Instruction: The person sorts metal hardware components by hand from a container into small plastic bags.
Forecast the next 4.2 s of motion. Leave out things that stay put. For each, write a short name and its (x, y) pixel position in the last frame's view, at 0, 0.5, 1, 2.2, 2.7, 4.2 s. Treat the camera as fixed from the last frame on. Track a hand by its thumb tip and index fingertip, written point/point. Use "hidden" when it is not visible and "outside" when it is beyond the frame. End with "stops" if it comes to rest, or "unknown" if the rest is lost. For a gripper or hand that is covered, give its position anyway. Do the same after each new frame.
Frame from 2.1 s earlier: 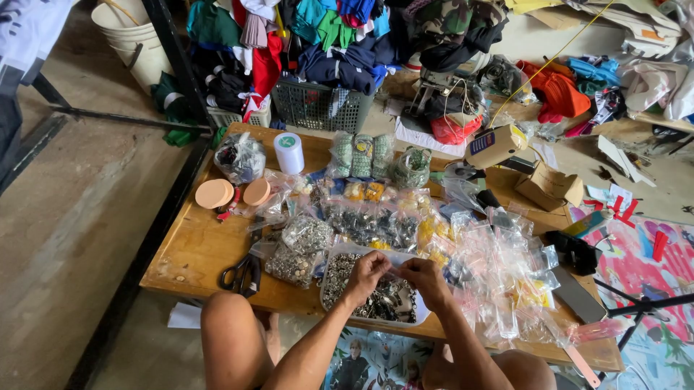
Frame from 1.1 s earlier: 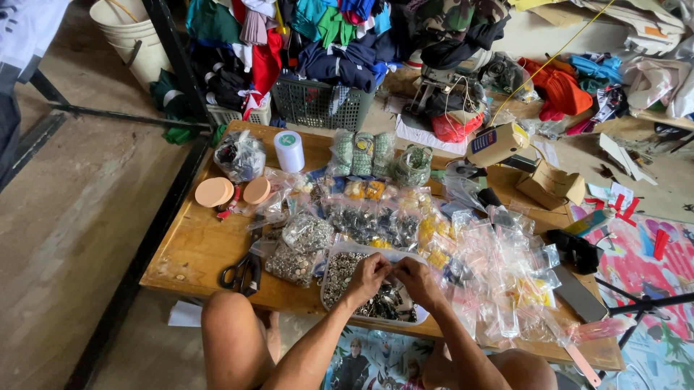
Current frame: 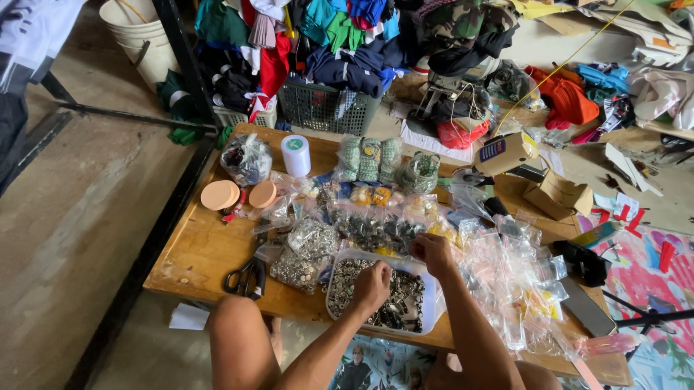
small clear plastic bag: hidden hidden hidden (394, 277) (392, 278) (377, 265)
left hand: (390, 273)/(390, 278) (395, 279)/(392, 283) (393, 277)/(389, 280) (398, 272)/(396, 272) (404, 281)/(397, 280) (392, 263)/(381, 255)
right hand: (417, 235)/(414, 236) (445, 261)/(444, 259) (444, 292)/(447, 287) (401, 278)/(400, 269) (396, 284)/(399, 278) (390, 310)/(382, 276)

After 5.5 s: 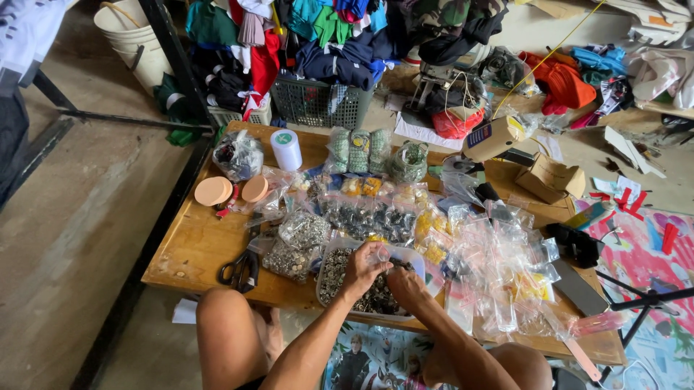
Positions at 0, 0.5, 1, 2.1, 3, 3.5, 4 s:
left hand: (396, 264)/(386, 247) (402, 277)/(394, 258) (403, 279)/(396, 260) (402, 272)/(394, 250) (382, 252)/(384, 241) (392, 263)/(387, 246) (399, 274)/(396, 251)
right hand: (389, 281)/(393, 284) (409, 258)/(404, 250) (400, 259)/(396, 252) (404, 252)/(404, 245) (399, 291)/(404, 282) (402, 280)/(398, 271) (393, 260)/(395, 250)

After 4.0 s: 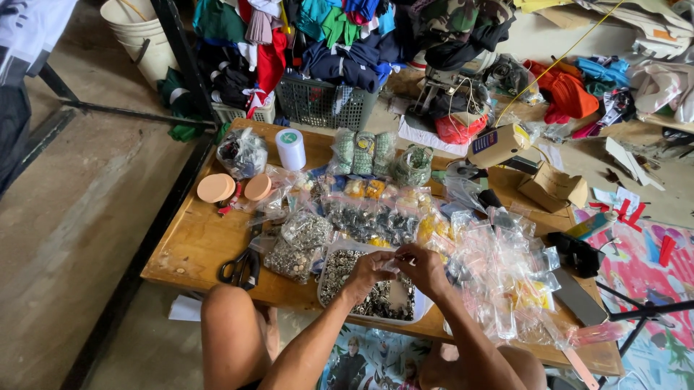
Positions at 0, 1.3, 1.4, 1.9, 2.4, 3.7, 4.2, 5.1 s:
small clear plastic bag: (389, 265) (390, 271) (391, 270) (391, 274) (390, 276) (353, 202) hidden hidden
left hand: (401, 278)/(399, 255) (382, 254)/(396, 253) (385, 254)/(397, 255) (390, 254)/(388, 261) (396, 264)/(396, 269) (353, 213)/(351, 209) (362, 225)/(361, 220) (394, 282)/(389, 287)
right hand: (395, 264)/(396, 254) (398, 270)/(397, 262) (395, 269)/(395, 265) (397, 266)/(398, 270) (391, 272)/(388, 269) (409, 266)/(404, 260) (430, 259)/(427, 255) (452, 291)/(453, 287)

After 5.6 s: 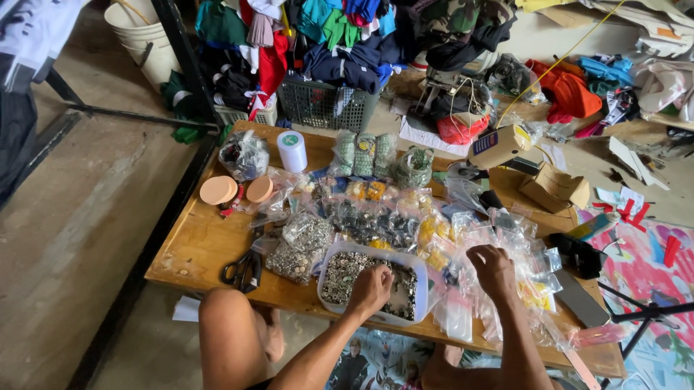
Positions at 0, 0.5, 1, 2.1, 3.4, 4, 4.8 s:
small clear plastic bag: (468, 271) (397, 281) (397, 278) (396, 283) (394, 281) (398, 279) (393, 272)
left hand: (393, 277)/(391, 279) (394, 276)/(395, 280) (397, 277)/(400, 276) (399, 281)/(396, 284) (403, 281)/(394, 281) (408, 290)/(403, 278) (411, 278)/(405, 267)
right hand: (468, 252)/(467, 252) (406, 273)/(405, 274) (396, 278)/(398, 280) (397, 281)/(397, 275) (397, 279)/(399, 276) (397, 289)/(401, 283) (400, 271)/(395, 272)

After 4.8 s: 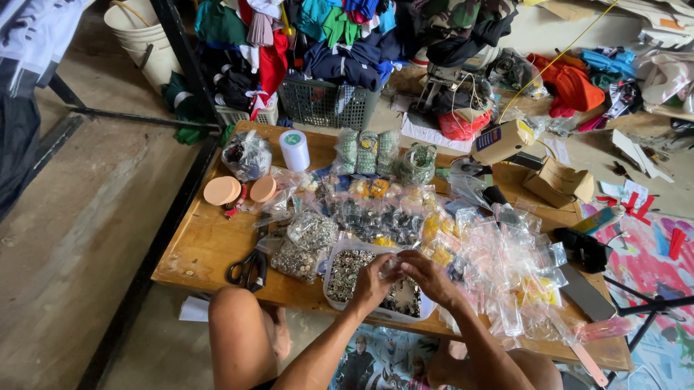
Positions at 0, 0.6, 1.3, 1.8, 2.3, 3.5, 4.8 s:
small clear plastic bag: (390, 269) (375, 266) (379, 269) (388, 276) stops
left hand: (408, 274)/(402, 263) (387, 260)/(378, 254) (392, 270)/(385, 259) (396, 283)/(395, 268) (396, 282)/(397, 268) (403, 284)/(393, 254) (403, 288)/(390, 269)
right hand: (397, 268)/(392, 269) (391, 307)/(382, 285) (395, 287)/(391, 287) (403, 269)/(400, 259) (401, 277)/(395, 267) (397, 293)/(394, 290) (405, 281)/(404, 277)

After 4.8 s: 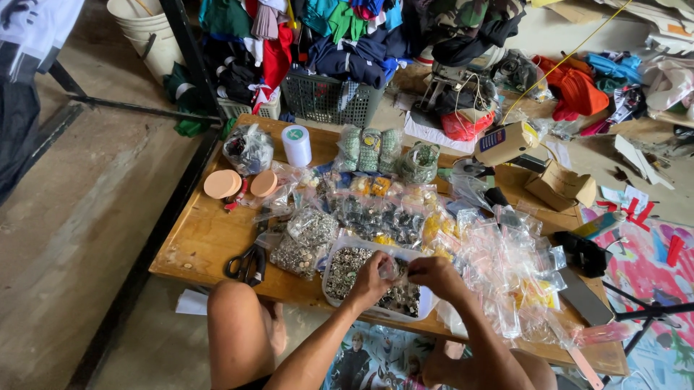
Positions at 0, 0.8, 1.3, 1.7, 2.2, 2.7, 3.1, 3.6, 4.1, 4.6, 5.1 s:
small clear plastic bag: (388, 270) (389, 274) (388, 271) (398, 275) (393, 277) (401, 273) (373, 197) hidden hidden hidden hidden
small clear plastic bag: hidden hidden hidden hidden hidden hidden hidden hidden (451, 284) (432, 275) (400, 274)
left hand: (405, 284)/(393, 265) (402, 286)/(395, 268) (401, 278)/(389, 267) (398, 271)/(397, 268) (398, 272)/(396, 279) (398, 274)/(400, 274) (371, 209)/(371, 208) (389, 239)/(389, 229) (395, 280)/(395, 279) (415, 285)/(404, 249) (397, 268)/(397, 258)
right hand: (408, 277)/(406, 273) (400, 273)/(395, 266) (393, 277)/(394, 271) (400, 273)/(401, 267) (397, 274)/(392, 265) (407, 262)/(405, 258) (434, 249)/(433, 242) (461, 277)/(458, 273) (470, 279)/(465, 281) (435, 257)/(430, 263) (408, 265)/(404, 267)

